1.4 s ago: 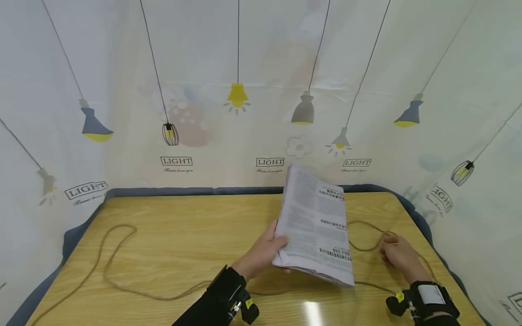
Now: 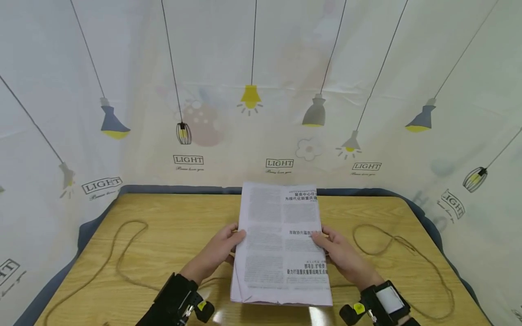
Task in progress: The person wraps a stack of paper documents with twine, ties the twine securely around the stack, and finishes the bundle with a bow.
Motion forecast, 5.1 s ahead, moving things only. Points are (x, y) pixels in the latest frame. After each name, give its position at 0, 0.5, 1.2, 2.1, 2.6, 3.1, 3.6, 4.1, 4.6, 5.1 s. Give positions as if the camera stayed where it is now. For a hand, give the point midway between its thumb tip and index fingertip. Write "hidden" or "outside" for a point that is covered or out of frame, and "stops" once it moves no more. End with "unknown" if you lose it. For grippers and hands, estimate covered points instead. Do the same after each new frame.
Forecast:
stack of folded newspapers: (281, 244) (261, 269) (254, 282) (263, 276) (265, 270) stops
length of jute twine: (223, 278) (223, 278) (223, 278) (223, 278) (223, 278) (223, 278) (223, 278) (223, 278) (223, 278) (307, 267)
left hand: (248, 226) (231, 255) (223, 272) (228, 268) (232, 257) (231, 257) (231, 258) (227, 258) (191, 248) (143, 235)
right hand: (307, 226) (291, 259) (284, 279) (293, 269) (297, 262) (297, 262) (296, 262) (300, 260) (309, 255) (315, 256)

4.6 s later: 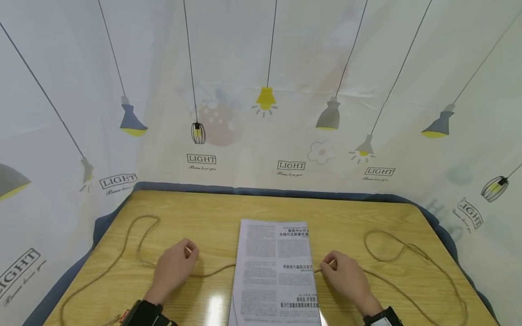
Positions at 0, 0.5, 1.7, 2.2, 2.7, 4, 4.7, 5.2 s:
length of jute twine: (316, 271) (318, 271) (231, 267) (231, 267) (231, 268) (274, 267) (280, 237) (281, 248)
left hand: (202, 246) (156, 231) (160, 244) (182, 227) (219, 217) (258, 224) (271, 237) (252, 237)
right hand: (320, 259) (325, 260) (324, 263) (324, 262) (317, 254) (306, 219) (372, 208) (407, 217)

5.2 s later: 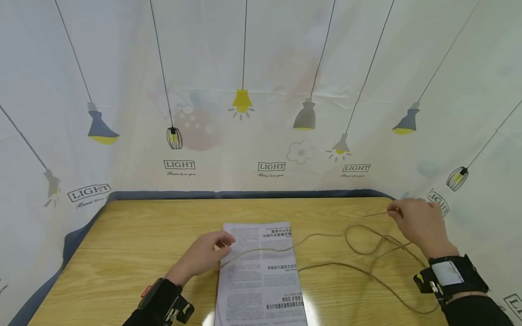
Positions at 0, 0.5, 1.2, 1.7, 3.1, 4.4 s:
length of jute twine: (265, 250) (264, 257) (264, 262) (266, 255) (273, 274) (267, 260)
left hand: (235, 241) (221, 253) (222, 261) stops
right hand: (382, 211) (394, 197) (379, 205) (387, 169) (413, 167) (374, 183)

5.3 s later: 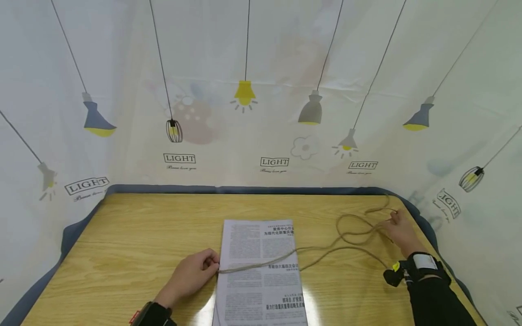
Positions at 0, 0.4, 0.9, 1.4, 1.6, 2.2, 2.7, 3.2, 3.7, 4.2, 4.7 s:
length of jute twine: (269, 263) (271, 263) (273, 263) (280, 262) (287, 259) (284, 262) (282, 261) (283, 261) (283, 261) (285, 269) (286, 270)
left hand: (223, 260) (224, 259) (221, 254) (242, 248) (283, 271) (305, 290) outside unknown
right hand: (383, 210) (378, 222) (367, 263) (342, 284) (322, 291) (346, 248) (359, 241) (371, 250) (367, 264) (384, 251) (385, 242)

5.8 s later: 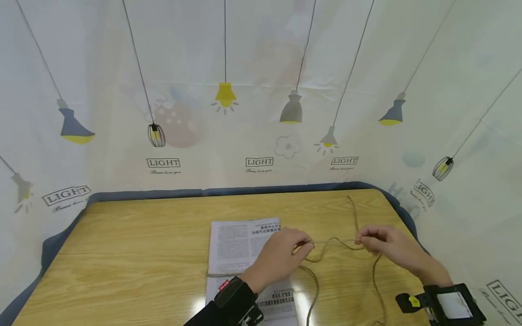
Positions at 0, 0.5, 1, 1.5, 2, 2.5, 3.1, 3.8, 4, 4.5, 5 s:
length of jute twine: (314, 261) (284, 256) (269, 267) (259, 271) (258, 272) (256, 272) (257, 276) (249, 273) (249, 272) (252, 269) (253, 265)
left hand: (312, 244) (263, 229) (240, 227) (240, 235) (240, 238) (230, 265) (232, 267) (234, 264) (242, 268) (239, 266) (239, 264)
right hand: (353, 236) (334, 234) (297, 235) (262, 222) (249, 232) (261, 229) (252, 246) (244, 261) (243, 260) (280, 227) (317, 243)

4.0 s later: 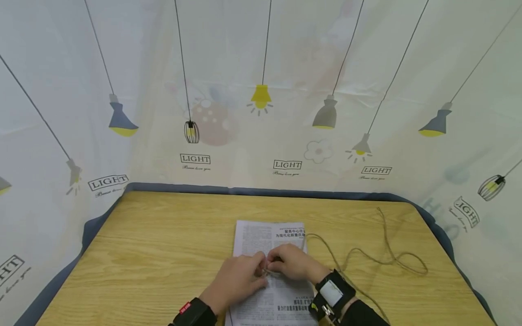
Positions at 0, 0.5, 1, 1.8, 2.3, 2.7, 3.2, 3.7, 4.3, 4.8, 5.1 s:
length of jute twine: (273, 274) (277, 271) (278, 268) (274, 266) (272, 266) (273, 268) (272, 271) (269, 265) (272, 272) (271, 259) (271, 263)
left hand: (266, 270) (263, 267) (263, 266) (216, 265) (163, 265) (222, 269) (227, 265) (173, 255) (229, 273) (219, 260) (183, 260)
right hand: (267, 262) (306, 232) (343, 252) (355, 251) (357, 250) (328, 251) (312, 259) (320, 253) (309, 255) (314, 248) (317, 250)

